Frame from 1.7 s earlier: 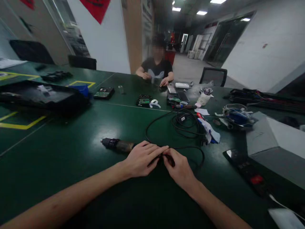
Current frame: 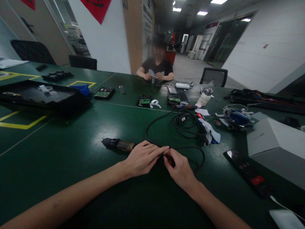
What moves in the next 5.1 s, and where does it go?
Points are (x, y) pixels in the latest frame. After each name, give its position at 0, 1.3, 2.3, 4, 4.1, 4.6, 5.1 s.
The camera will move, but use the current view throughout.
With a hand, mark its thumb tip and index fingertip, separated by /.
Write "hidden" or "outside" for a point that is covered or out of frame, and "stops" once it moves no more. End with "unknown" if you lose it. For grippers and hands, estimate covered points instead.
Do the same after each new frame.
black electric screwdriver: (128, 147) (129, 147) (120, 147) (47, 146) (56, 148) (125, 151) (126, 150)
black power cable: (173, 126) (173, 126) (173, 126) (149, 110) (152, 111) (174, 127) (174, 126)
left hand: (159, 158)/(169, 148) (160, 158)/(168, 146) (150, 158)/(151, 155) (78, 141)/(75, 134) (90, 145)/(87, 138) (151, 151)/(147, 150) (151, 151)/(152, 147)
right hand: (166, 157)/(164, 157) (165, 158)/(163, 156) (165, 161)/(161, 156) (166, 166)/(159, 165) (166, 166)/(159, 165) (169, 162)/(165, 164) (171, 168)/(164, 163)

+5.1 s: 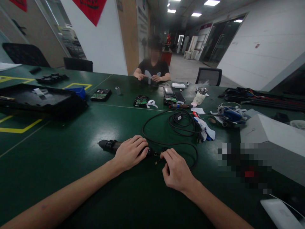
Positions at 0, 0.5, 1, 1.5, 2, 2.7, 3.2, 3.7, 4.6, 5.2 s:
left hand: (147, 150)/(148, 146) (154, 155)/(156, 149) (155, 157)/(157, 152) (153, 162)/(154, 159) (152, 163)/(154, 159) (154, 156)/(157, 152) stops
right hand: (167, 164)/(161, 160) (166, 155)/(163, 155) (161, 158)/(161, 159) (174, 142)/(173, 141) (169, 147)/(169, 147) (163, 157)/(160, 155) stops

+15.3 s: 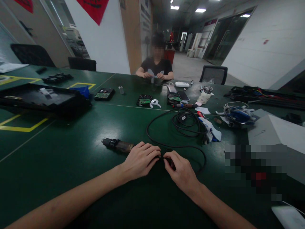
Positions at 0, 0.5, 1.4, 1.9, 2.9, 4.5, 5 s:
black electric screwdriver: (129, 148) (129, 148) (129, 148) (128, 148) (130, 149) hidden (88, 161)
right hand: (166, 160)/(163, 159) (166, 160)/(163, 159) (167, 160)/(164, 159) (166, 161)/(163, 159) (165, 161)/(163, 161) (169, 167)/(162, 166) (160, 173)/(155, 163)

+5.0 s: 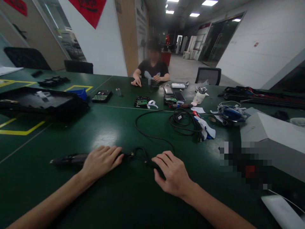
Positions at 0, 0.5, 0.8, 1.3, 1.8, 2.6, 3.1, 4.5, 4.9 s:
black electric screwdriver: (88, 160) (127, 152) stops
left hand: (121, 155)/(121, 151) (156, 159)/(157, 151) (156, 159)/(158, 152) (157, 159)/(159, 153) (157, 160)/(160, 154) (158, 159)/(160, 154) (157, 159)/(162, 153) (158, 159)/(165, 149) (159, 157)/(165, 146)
right hand: (158, 169)/(152, 160) (167, 160)/(166, 160) (166, 161)/(164, 162) (166, 157)/(164, 155) stops

